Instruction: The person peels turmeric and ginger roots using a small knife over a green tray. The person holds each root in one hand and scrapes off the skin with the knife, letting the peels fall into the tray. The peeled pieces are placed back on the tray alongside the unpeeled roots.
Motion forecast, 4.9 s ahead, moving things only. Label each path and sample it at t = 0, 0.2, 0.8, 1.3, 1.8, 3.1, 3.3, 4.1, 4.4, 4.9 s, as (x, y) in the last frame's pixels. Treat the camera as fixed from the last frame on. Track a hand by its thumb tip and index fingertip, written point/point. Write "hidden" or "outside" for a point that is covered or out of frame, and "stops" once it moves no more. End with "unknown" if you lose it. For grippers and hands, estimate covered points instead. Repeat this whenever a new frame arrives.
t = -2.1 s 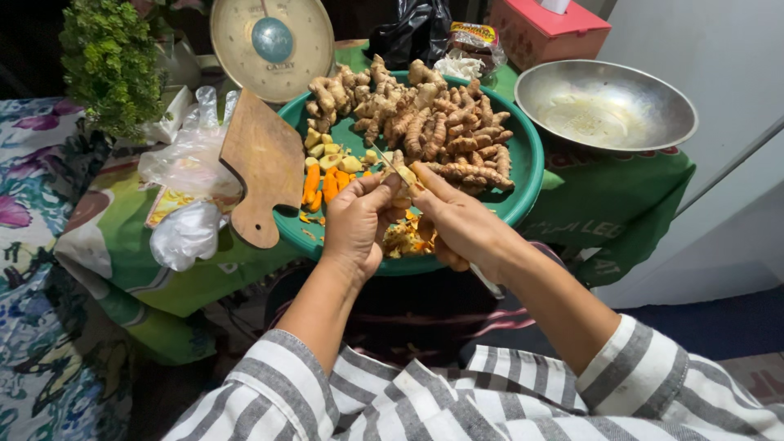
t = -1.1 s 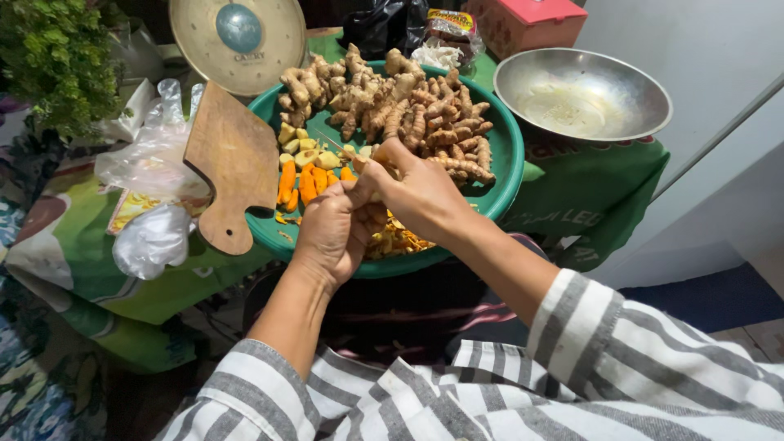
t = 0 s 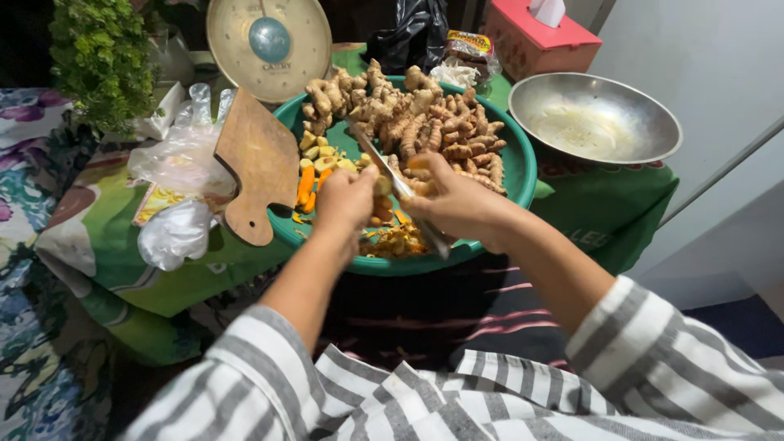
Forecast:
small kitchen knife: (402, 189) (413, 181) (435, 177) (464, 146) (436, 193) (393, 202) (391, 190) (434, 204) (421, 228) (410, 228)
wooden cutting board: (257, 160) (257, 160) (261, 157) (412, 196) (370, 214) stops
partly peeled ginger piece: (381, 186) (396, 186) (416, 182) (442, 147) (415, 189) (372, 203) (378, 199) (373, 198) (370, 201) (369, 203)
left hand: (384, 171)/(384, 188) (393, 171)/(391, 185) (253, 162)/(204, 140) (386, 207)/(382, 200) (422, 194)/(405, 186) (376, 211)/(364, 199) (375, 204)/(368, 194) (378, 203)/(362, 202) (376, 204)/(362, 204) (373, 200)/(358, 201)
right hand: (408, 189)/(407, 184) (410, 191)/(410, 189) (433, 186)/(429, 188) (460, 159)/(456, 157) (429, 200)/(430, 185) (390, 212)/(387, 206) (394, 204)/(387, 214) (444, 229)/(424, 187) (433, 251)/(412, 216) (416, 235)/(409, 217)

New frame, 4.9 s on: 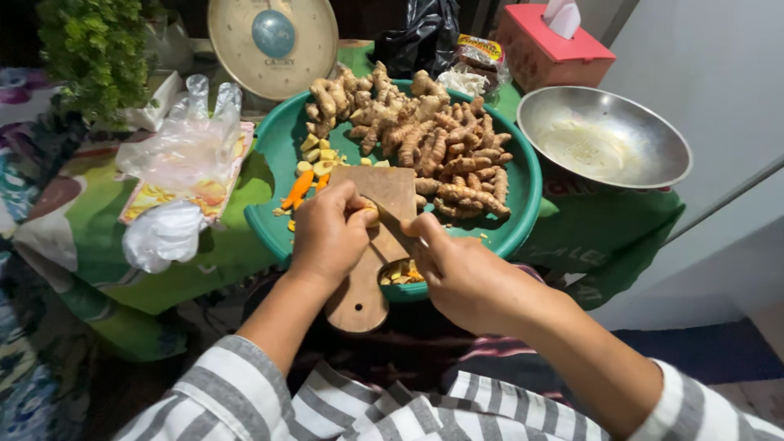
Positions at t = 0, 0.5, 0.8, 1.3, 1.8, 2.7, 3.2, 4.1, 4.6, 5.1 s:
small kitchen knife: (412, 245) (388, 241) (379, 241) (430, 233) (417, 242) (394, 243) (502, 219) (421, 207) (411, 214) (476, 218)
partly peeled ginger piece: (369, 213) (375, 203) (363, 209) (359, 202) (368, 212) (359, 210) (367, 208) (379, 204) (375, 212) (356, 195)
left hand: (373, 210)/(357, 210) (370, 203)/(356, 202) (371, 211)/(349, 213) (362, 201)/(345, 182) (370, 213)/(358, 209) (348, 210)/(337, 207) (424, 213)/(425, 194) (371, 180)/(368, 176) (364, 178)/(359, 173) (414, 199)/(390, 170)
right hand: (417, 254)/(411, 233) (399, 255)/(399, 233) (406, 263)/(400, 232) (439, 236)/(421, 220) (427, 258)/(414, 228) (407, 270)/(403, 250) (516, 223)/(495, 208) (439, 235)/(430, 210) (417, 226)/(414, 217) (478, 228)/(489, 245)

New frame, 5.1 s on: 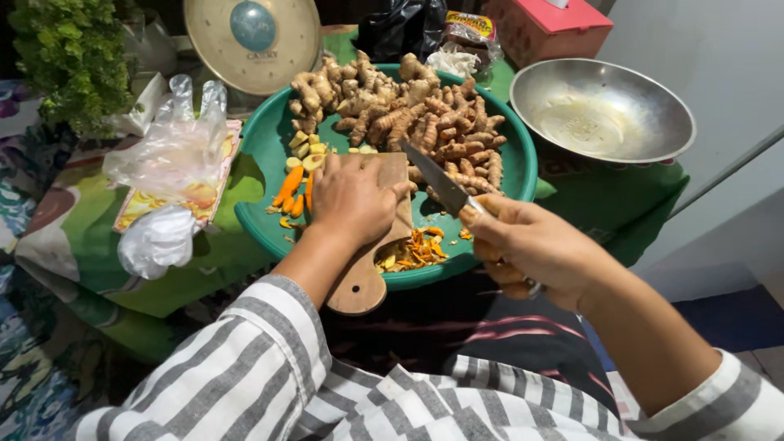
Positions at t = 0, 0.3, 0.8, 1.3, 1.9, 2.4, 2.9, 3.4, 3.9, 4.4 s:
small kitchen knife: (467, 206) (465, 223) (476, 205) (437, 180) (432, 181) (456, 205) (463, 211) (468, 210) (470, 212) (485, 211)
wooden cutting board: (380, 228) (380, 228) (380, 228) (359, 203) (239, 136) (258, 152) (253, 155) (254, 168) (243, 174) (243, 174)
partly peeled ginger piece: (348, 188) (334, 177) (306, 157) (244, 198) (177, 110) hidden hidden hidden hidden hidden
left hand: (407, 188)/(381, 160) (386, 184)/(373, 166) (294, 119)/(322, 133) (265, 150)/(264, 158) (225, 114)/(198, 101) (252, 122)/(236, 110) (249, 124)/(236, 118) (245, 148)/(222, 147) (188, 122)/(169, 139) (382, 205)/(376, 201)
right hand: (469, 216)/(481, 233) (459, 236)/(466, 245) (452, 211)/(462, 227) (409, 200)/(422, 196) (408, 192)/(406, 174) (436, 212)/(428, 194) (441, 215)/(441, 205) (450, 216)/(445, 209) (454, 218)/(449, 213) (472, 218)/(462, 209)

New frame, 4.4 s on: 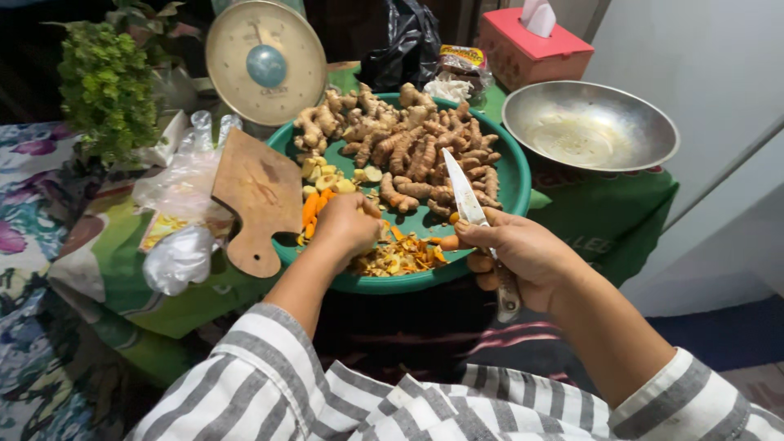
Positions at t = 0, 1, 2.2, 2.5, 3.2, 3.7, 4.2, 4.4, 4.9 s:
small kitchen knife: (475, 222) (513, 217) (483, 194) (479, 196) (467, 203) (428, 224) (415, 235) (411, 221) (416, 221)
partly peeled ginger piece: hidden (329, 236) (329, 236) (344, 226) (385, 199) (380, 189) (372, 184) (374, 178) (380, 182)
left hand: (383, 223)/(378, 220) (407, 213)/(412, 210) (347, 188)/(344, 182) (331, 217)/(333, 207) (377, 201)/(374, 189) (375, 189)/(372, 173) (372, 194)/(366, 179) (376, 191)/(372, 174) (381, 185)/(380, 174)
right hand: (463, 228)/(455, 221) (500, 221)/(493, 219) (469, 203)/(467, 194) (467, 204)/(461, 188) (465, 189)/(456, 193) (421, 201)/(407, 174) (408, 228)/(393, 186) (408, 223)/(392, 179) (414, 217)/(396, 187)

